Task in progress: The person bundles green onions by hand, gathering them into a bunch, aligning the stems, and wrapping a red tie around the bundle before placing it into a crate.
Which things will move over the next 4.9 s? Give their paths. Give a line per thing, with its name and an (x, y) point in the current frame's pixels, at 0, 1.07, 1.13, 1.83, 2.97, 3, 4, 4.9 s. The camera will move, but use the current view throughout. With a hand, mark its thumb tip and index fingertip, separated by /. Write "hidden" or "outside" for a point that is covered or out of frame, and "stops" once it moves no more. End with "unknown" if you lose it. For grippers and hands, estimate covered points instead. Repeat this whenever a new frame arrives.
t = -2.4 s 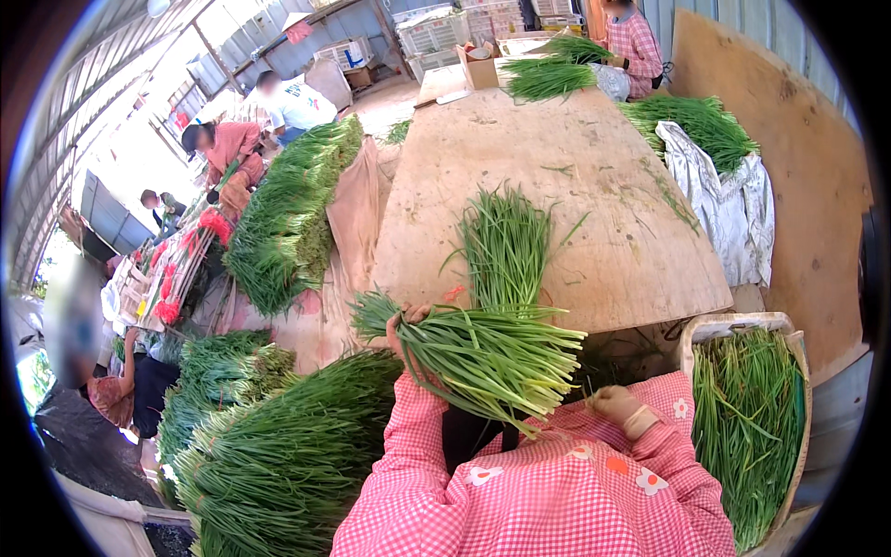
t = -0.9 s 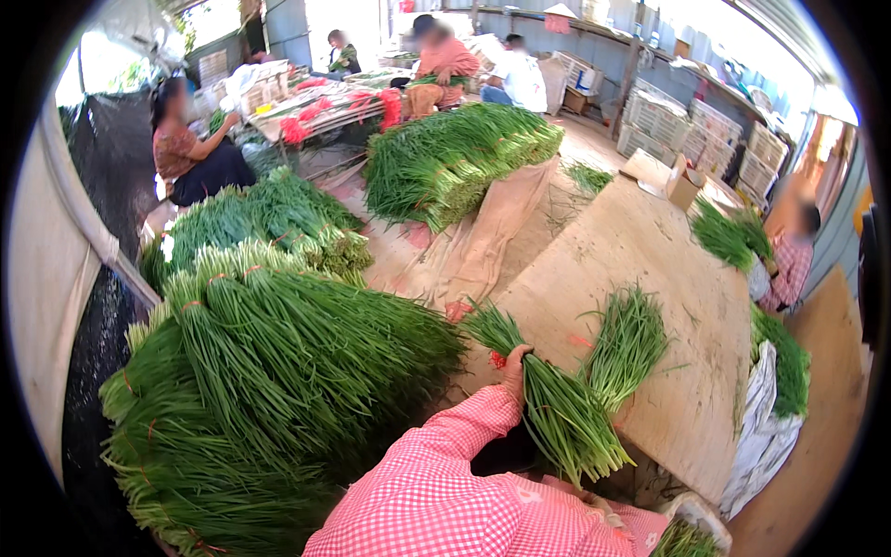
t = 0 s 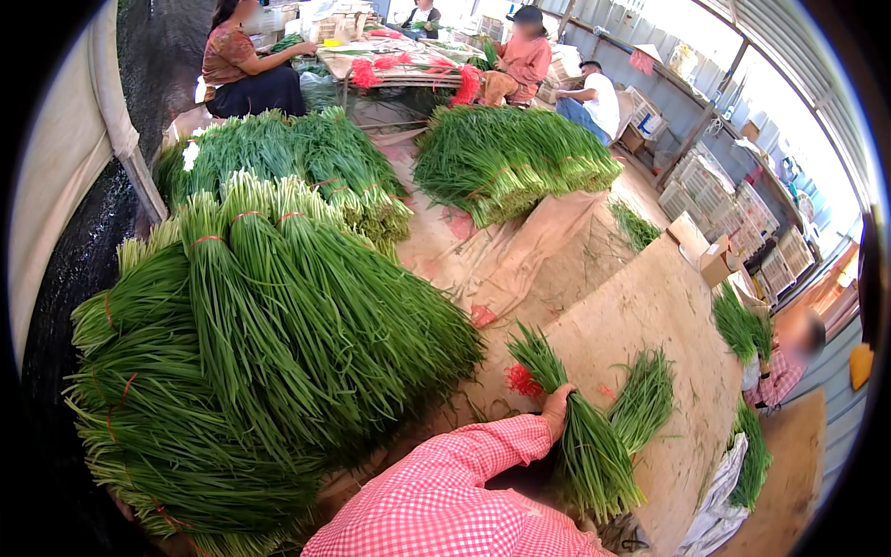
bunch of green onions: (585, 439) (611, 248) (612, 264) (624, 444) (632, 469) (630, 469) (617, 472) (626, 483)
left hand: (573, 386)/(577, 393) (553, 140)/(570, 154) (565, 173)/(582, 188) (626, 369)/(633, 374) (657, 398)/(656, 410) (655, 400)/(654, 410) (632, 406)/(638, 417) (643, 421)/(642, 424)
right hand: (574, 506)/(569, 508) (564, 513)/(558, 515) (573, 506)/(568, 507) (614, 535)/(602, 541) (639, 541)/(645, 538) (638, 542)/(643, 539) (633, 530)/(624, 520) (659, 554)/(651, 546)

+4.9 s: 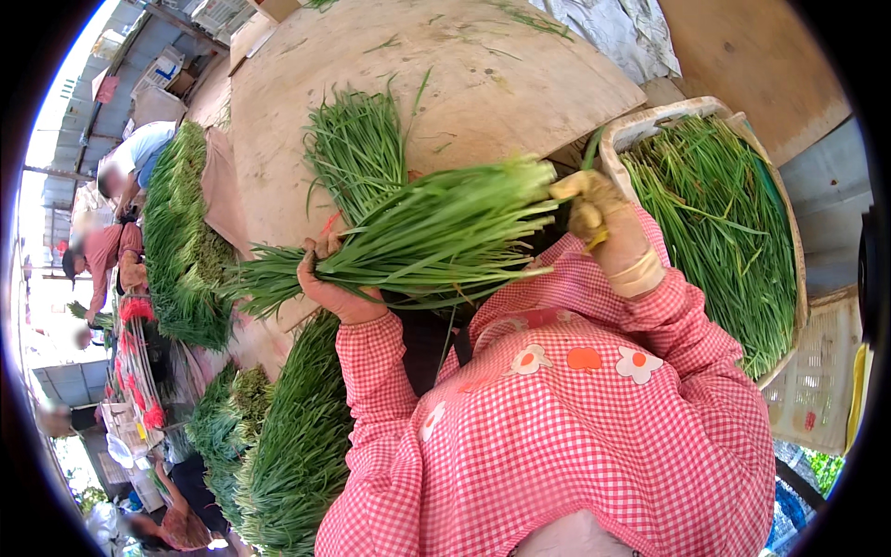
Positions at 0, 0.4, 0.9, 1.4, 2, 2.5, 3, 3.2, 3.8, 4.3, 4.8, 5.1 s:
bunch of green onions: (425, 240) (396, 269) (408, 266) (396, 281) (393, 243) (420, 243) (413, 253) (416, 254) (429, 271) (426, 281) (426, 289) (419, 293)
left hand: (312, 249)/(316, 250) (282, 261)/(283, 255) (286, 248)/(287, 236) (279, 263)/(286, 251) (301, 272)/(316, 252) (325, 276)/(336, 255) (322, 287)/(331, 269) (324, 292)/(333, 272) (329, 291)/(338, 282) (334, 291)/(341, 287) stops
right hand: (593, 174)/(566, 192) (601, 170)/(589, 189) (489, 170)/(480, 190) (524, 245)/(507, 220) (548, 208)/(538, 186) (483, 142)/(479, 146) (501, 243)/(495, 240) (545, 188)/(539, 194) (514, 229)/(516, 234) (499, 237)/(488, 239) (581, 199)/(574, 179) (484, 252)/(479, 241)

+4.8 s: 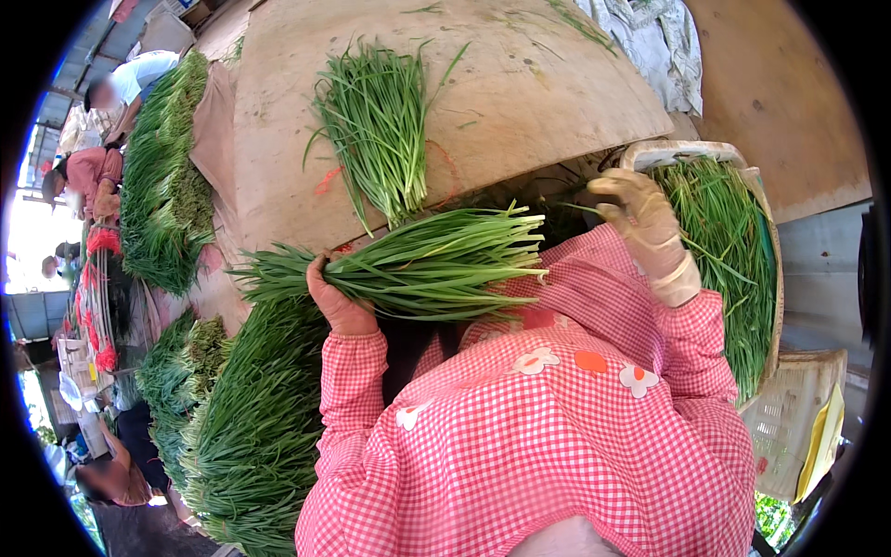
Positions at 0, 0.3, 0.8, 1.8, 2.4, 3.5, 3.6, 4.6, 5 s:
bunch of green onions: (420, 267) (414, 271) (429, 269) (439, 261) (418, 260) (427, 265) (429, 261) (369, 227) (391, 225)
left hand: (321, 254)/(329, 251) (319, 253)/(328, 252) (320, 254)/(329, 254) (321, 262)/(331, 256) (308, 266)/(320, 263) (325, 260)/(333, 264) (314, 264)/(326, 261) (284, 262)/(299, 242) (287, 259)/(305, 238)
right hand: (606, 211)/(604, 189) (501, 241)/(497, 229) (608, 189)/(597, 194) (568, 212)/(555, 203) (518, 230)/(522, 216) (528, 234)/(520, 223) (544, 230)/(531, 221) (551, 204)/(545, 195) (534, 206)/(518, 202)

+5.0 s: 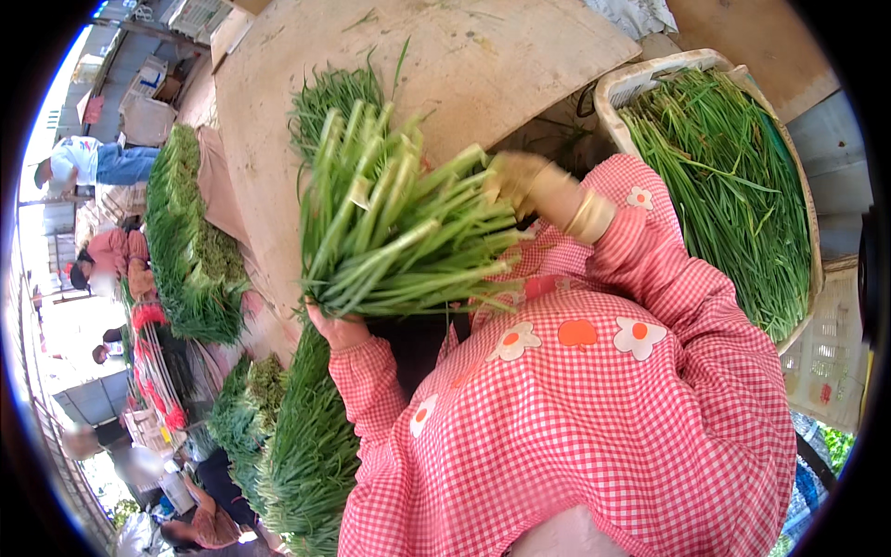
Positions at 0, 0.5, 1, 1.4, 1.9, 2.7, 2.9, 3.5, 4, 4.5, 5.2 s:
bunch of green onions: (393, 230) (366, 179) (381, 155) (390, 169) (371, 200) (329, 253) (330, 256) (350, 261) (332, 220) (343, 222) (355, 230)
left hand: (306, 287)/(317, 264) (273, 251)/(278, 230) (262, 229)/(272, 199) (265, 241)/(273, 215) (244, 254)/(254, 246) (194, 280)/(194, 266) (196, 284)/(195, 268) (216, 287)/(215, 274) (265, 273)/(269, 258) (276, 284)/(281, 260) (282, 283)/(288, 266)
right hand: (507, 173)/(490, 174) (516, 250)/(489, 225) (474, 286)/(463, 238) (493, 273)/(481, 260) (498, 170)/(477, 141) (599, 476)/(517, 477) (598, 349)/(543, 364) (462, 224)/(457, 230) (440, 224)/(431, 211) (489, 203)/(485, 203) (567, 170)/(569, 155)

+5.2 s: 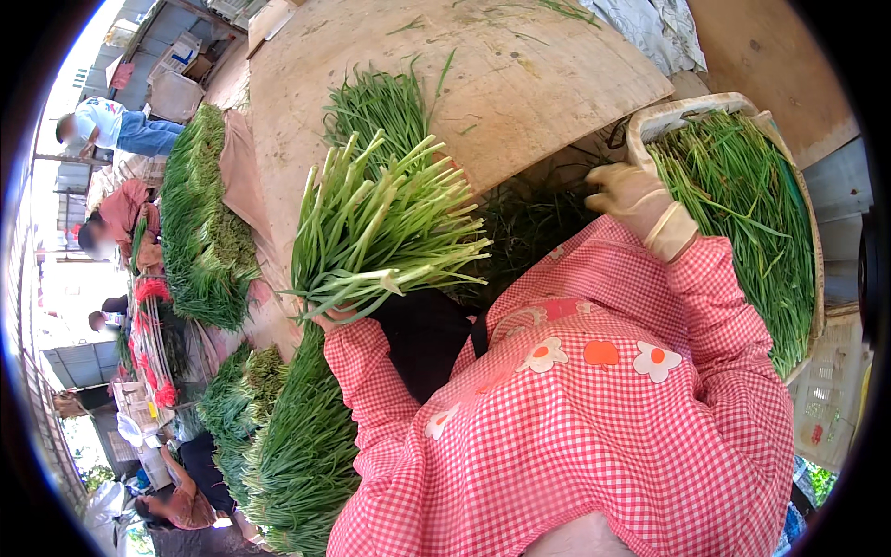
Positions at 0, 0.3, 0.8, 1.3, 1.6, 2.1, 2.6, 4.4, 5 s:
bunch of green onions: (380, 234) (387, 238) (393, 239) (394, 259) (399, 260) (390, 238) (381, 173) (496, 151) (484, 144)
left hand: (300, 277)/(308, 260) (304, 275)/(311, 262) (308, 283)/(312, 276) (297, 277)/(301, 277) (268, 231)/(274, 230) (233, 175)/(242, 168) (286, 98)/(299, 89) (523, 214)/(541, 198) (532, 213)/(548, 202)
right hand: (596, 199)/(599, 184) (496, 240)/(492, 247) (519, 231)/(524, 225) (521, 228)/(524, 231) (501, 243)/(479, 212) (560, 185)/(544, 163) (576, 182)/(555, 163) (551, 172)/(549, 162) (539, 202)/(542, 183)

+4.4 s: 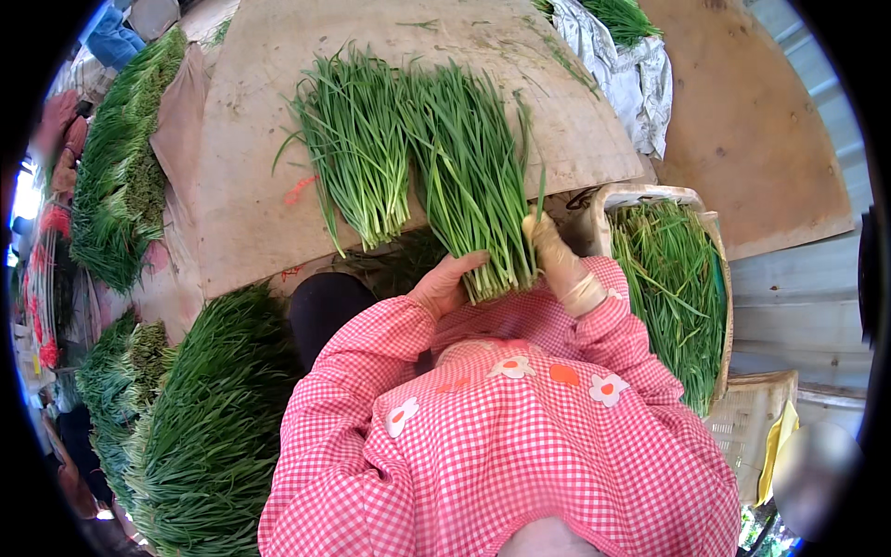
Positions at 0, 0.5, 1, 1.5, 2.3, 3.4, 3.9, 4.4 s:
left hand: (487, 251)/(501, 239) (496, 253)/(508, 245) (499, 258)/(510, 249) (488, 247)/(503, 246) (494, 245)/(503, 240) (483, 246)/(498, 249) (476, 251)/(485, 246) (487, 259)/(483, 250)
right hand: (525, 218)/(515, 206) (498, 242)/(502, 223) (507, 235)/(516, 225) (499, 259)/(499, 259) (464, 207)/(470, 212) (500, 247)/(483, 244) (492, 251)/(491, 239) (552, 194)/(541, 202)

